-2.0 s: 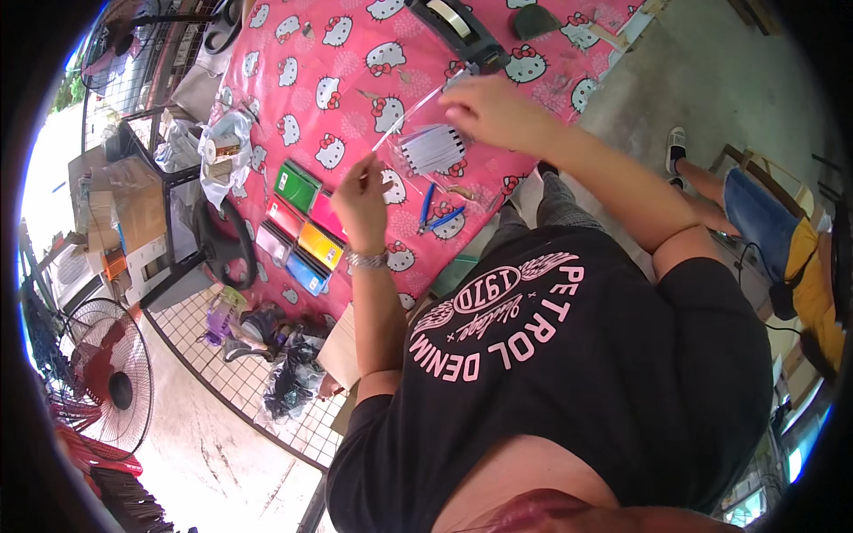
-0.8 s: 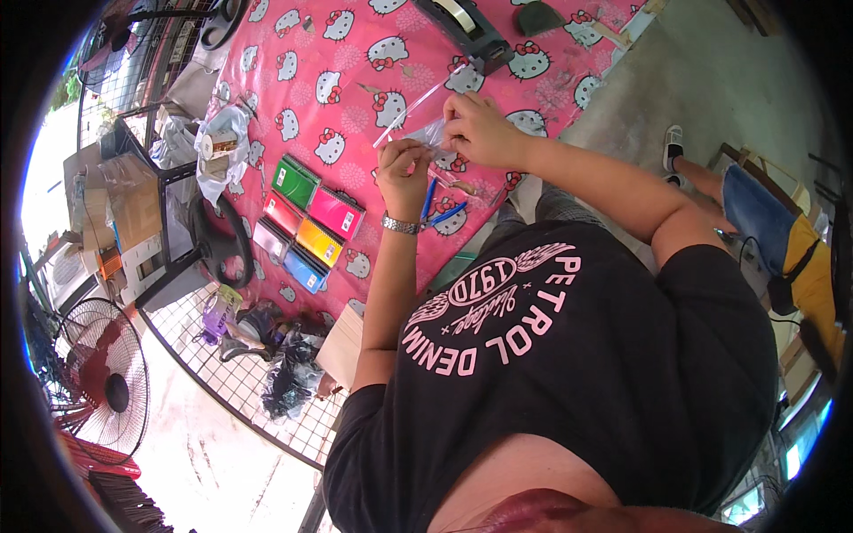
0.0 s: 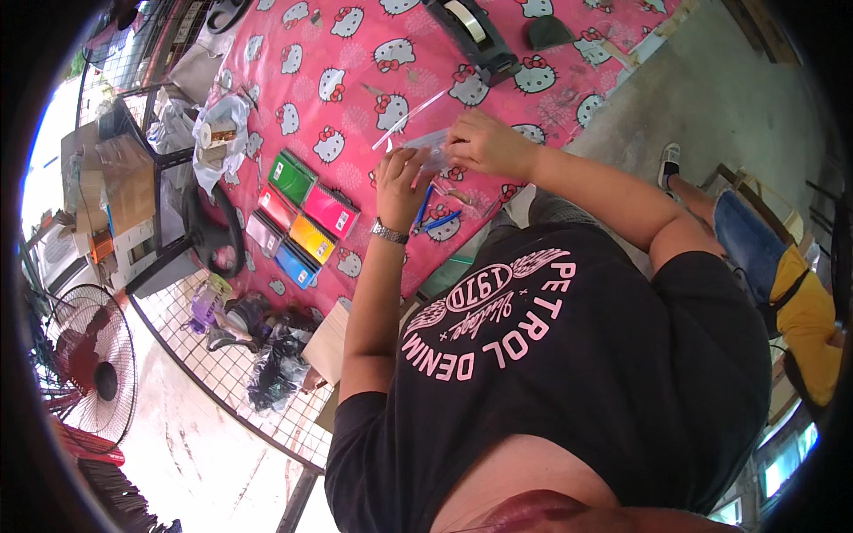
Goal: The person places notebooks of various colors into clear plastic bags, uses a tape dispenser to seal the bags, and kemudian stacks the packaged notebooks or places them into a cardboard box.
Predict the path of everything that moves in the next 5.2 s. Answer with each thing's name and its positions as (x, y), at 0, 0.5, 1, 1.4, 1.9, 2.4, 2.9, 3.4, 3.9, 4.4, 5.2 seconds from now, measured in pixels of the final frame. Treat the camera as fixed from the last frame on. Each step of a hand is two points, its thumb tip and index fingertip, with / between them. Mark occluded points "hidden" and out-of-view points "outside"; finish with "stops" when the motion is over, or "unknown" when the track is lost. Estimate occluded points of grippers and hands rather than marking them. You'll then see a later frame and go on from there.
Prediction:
plastic-wrapped notebook pack with purple cover: (431, 148) (428, 141) (439, 140) (442, 138) (443, 142) (435, 144) (435, 146) (439, 142) (414, 127) outside outside
clear plastic wrapping sheet: hidden hidden hidden hidden hidden hidden hidden hidden hidden outside (426, 71)
left hand: (432, 169)/(427, 155) (431, 154)/(428, 146) (428, 149)/(422, 136) (432, 148)/(427, 135) (429, 149)/(413, 115) (416, 146)/(396, 133) (429, 165)/(415, 149) (429, 163)/(417, 143) (409, 156)/(380, 132) (491, 126)/(468, 90) (377, 107)/(375, 88)
right hand: (457, 163)/(451, 153) (449, 143)/(436, 129) (496, 54)/(501, 54) (497, 102)/(498, 104) (443, 129)/(456, 104) (498, 56)/(503, 58) (449, 101)/(457, 105) (415, 144)/(432, 125) (432, 151)/(421, 100) outside outside

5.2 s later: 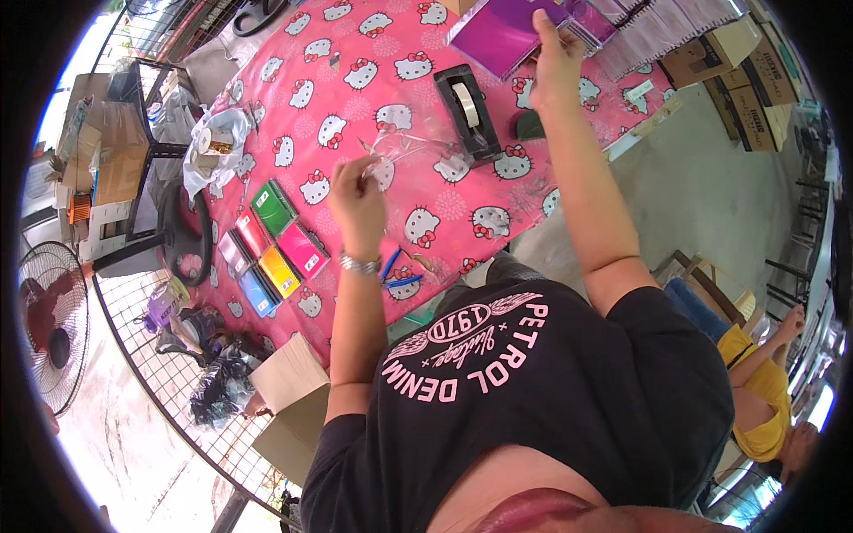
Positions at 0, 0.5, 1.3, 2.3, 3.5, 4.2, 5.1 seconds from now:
plastic-wrapped notebook pack with purple cover: (504, 32) (443, 84) (616, 1) hidden hidden hidden hidden
clear plastic wrapping sheet: (416, 149) (433, 166) (432, 179) (393, 174) (382, 192) (396, 177) (396, 177)
purple spiral notebook: (235, 252) (235, 252) (235, 252) (235, 252) (235, 252) (227, 267) (256, 298)
red spiral notebook: (252, 233) (252, 233) (252, 233) (252, 233) (252, 233) (245, 236) (281, 310)
left hand: (367, 173)/(369, 156) (398, 140)/(410, 121) (384, 206)/(377, 198) (353, 205)/(362, 208) (392, 250)/(378, 245) (234, 273)/(230, 279) (276, 317)/(278, 301)
right hand: (536, 18)/(539, 26) (488, 62)/(464, 63) (617, 0)/outside (439, 213)/(432, 196) (380, 200)/(369, 187) (253, 262)/(255, 259) (270, 216)/(269, 194)

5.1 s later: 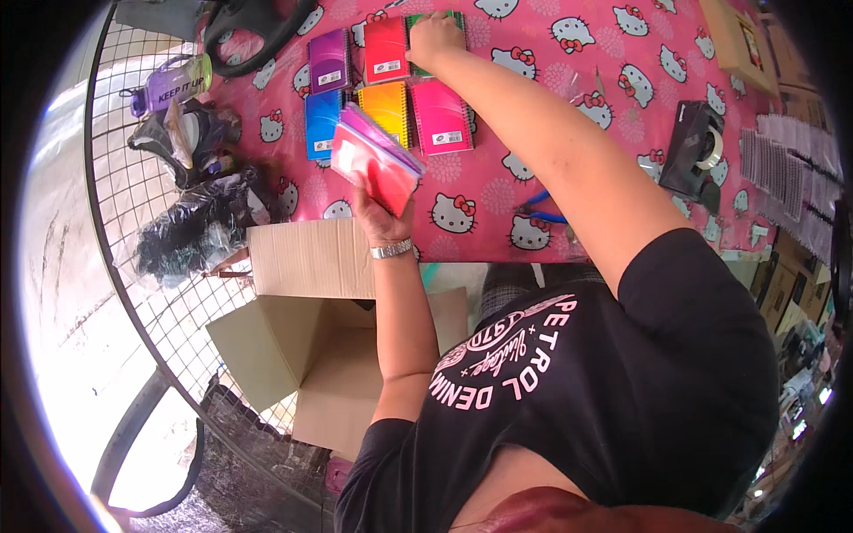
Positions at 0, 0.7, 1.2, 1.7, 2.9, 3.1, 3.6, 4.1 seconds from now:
purple spiral notebook: (380, 136) (433, 163) hidden hidden hidden hidden hidden hidden
red spiral notebook: (376, 169) (416, 189) hidden hidden hidden hidden hidden hidden
green spiral notebook: (435, 29) (436, 46) (421, 191) (430, 194) hidden hidden hidden hidden
pink spiral notebook: (441, 116) (441, 116) (433, 119) (423, 139) (429, 193) (442, 201) hidden hidden
yellow spiral notebook: (384, 109) (384, 109) (384, 109) (384, 109) (386, 125) (395, 154) (466, 216) (504, 237)
blue spiral notebook: (323, 124) (323, 124) (323, 124) (323, 124) (323, 124) (323, 124) (326, 142) (476, 214)
left hand: (357, 173)/(371, 154) (409, 189)/(412, 179) (419, 191)/(405, 182) (408, 192)/(418, 183) (407, 193)/(421, 177) (402, 197)/(419, 175) (461, 207)/(467, 185) (431, 178)/(464, 157)
right hand: (410, 48)/(428, 26) (415, 46)/(409, 34) (434, 138)/(422, 133) (441, 136)/(423, 123) (387, 114)/(357, 107) (396, 135)/(361, 142) (303, 132)/(299, 133) (456, 189)/(426, 153)

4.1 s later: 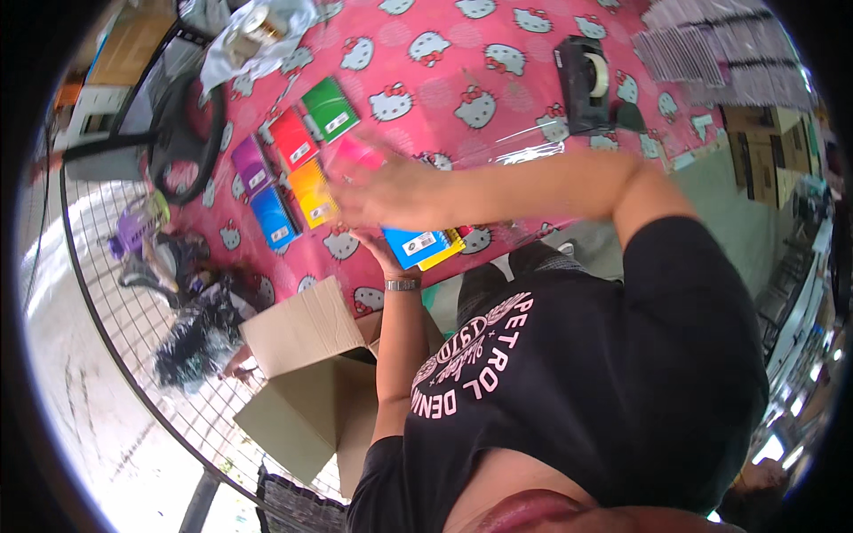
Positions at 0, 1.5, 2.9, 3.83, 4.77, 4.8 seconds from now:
clear plastic wrapping sheet: (513, 140) (513, 140) (513, 140) (499, 140) (498, 160) (498, 160)
blue spiral notebook: (414, 241) (467, 129) (477, 135) stops
left hand: (360, 228)/(385, 197) (478, 150)/(460, 117) (453, 139)/(452, 142) (489, 103)/(467, 111) (451, 214)/(436, 204) (449, 219)/(435, 211)
right hand: (378, 229)/(340, 210) (490, 144)/(478, 101) (497, 130)/(511, 134) (467, 171)/(463, 172) (500, 197)/(506, 178) (489, 213)/(495, 192)

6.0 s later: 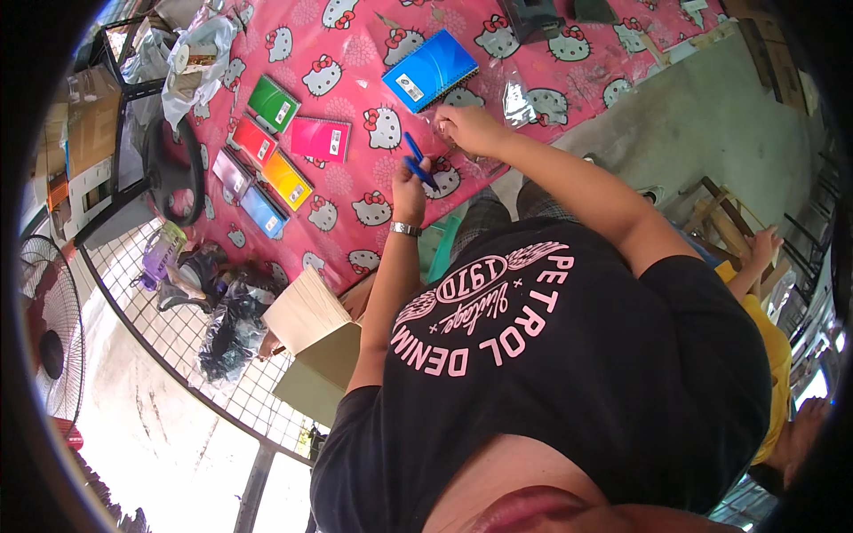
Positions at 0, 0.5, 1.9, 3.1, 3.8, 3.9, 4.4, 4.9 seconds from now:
clear plastic wrapping sheet: (446, 100) (439, 87) (431, 70) (424, 60) (436, 50) (445, 51) (454, 47) (445, 53)
blue-handled pliers: (417, 163) (445, 166) stops
blue spiral notebook: (429, 71) (429, 71) (421, 79) (413, 82) (429, 72) (434, 66) (436, 66) (427, 66)
left hand: (427, 160)/(429, 162) (427, 139)/(404, 113) (480, 121)/(452, 83) (363, 78)/(339, 48) (418, 79)/(408, 61) (417, 78)/(406, 61) (415, 80)/(414, 77) (430, 86)/(414, 66)
right hand: (442, 126)/(438, 125) (422, 146)/(417, 144) (419, 54)/(408, 38) (433, 64)/(425, 56) (435, 43)/(423, 34) (463, 14)/(453, 5) (424, 127)/(421, 79) (544, 18)/(550, 18)

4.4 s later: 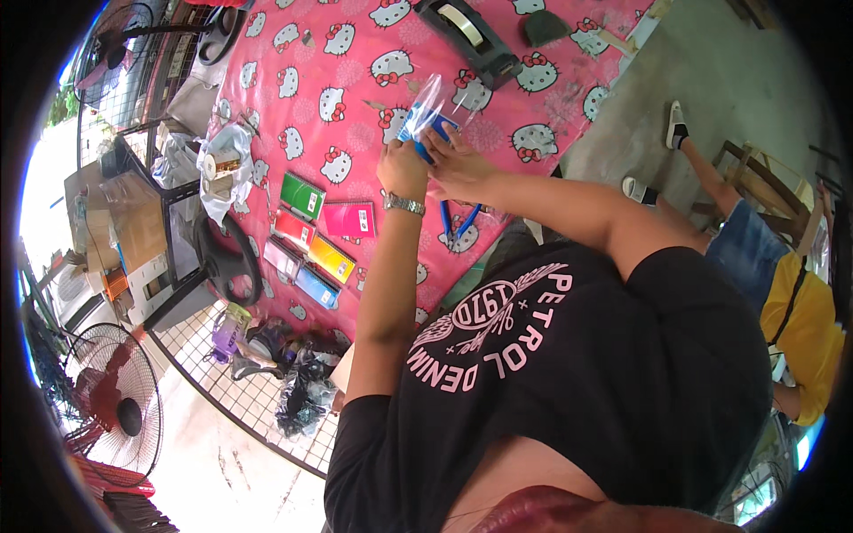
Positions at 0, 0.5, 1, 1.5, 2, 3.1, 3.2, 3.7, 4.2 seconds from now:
clear plastic wrapping sheet: (433, 115) (430, 120) (431, 119) (417, 142) (416, 137) (412, 119) (413, 123) (422, 139) (417, 135)
blue spiral notebook: (429, 131) (422, 132) (425, 129) (417, 142) (413, 146) (420, 128) (423, 131) (422, 138) (414, 129)
left hand: (412, 152)/(411, 149) (429, 153)/(409, 138) (436, 155)/(419, 136) (441, 162)/(419, 143) (386, 147)/(383, 161) (395, 136)/(400, 114) (399, 132)/(404, 116) (407, 163)/(410, 137) (413, 141)/(395, 118)
right hand: (433, 193)/(417, 151) (501, 56)/(508, 52) (506, 106)/(512, 109) (436, 137)/(429, 120) (425, 166)/(433, 182) (427, 117)/(411, 108) (424, 118)/(412, 109) (445, 134)/(429, 129) (419, 118)/(422, 111)

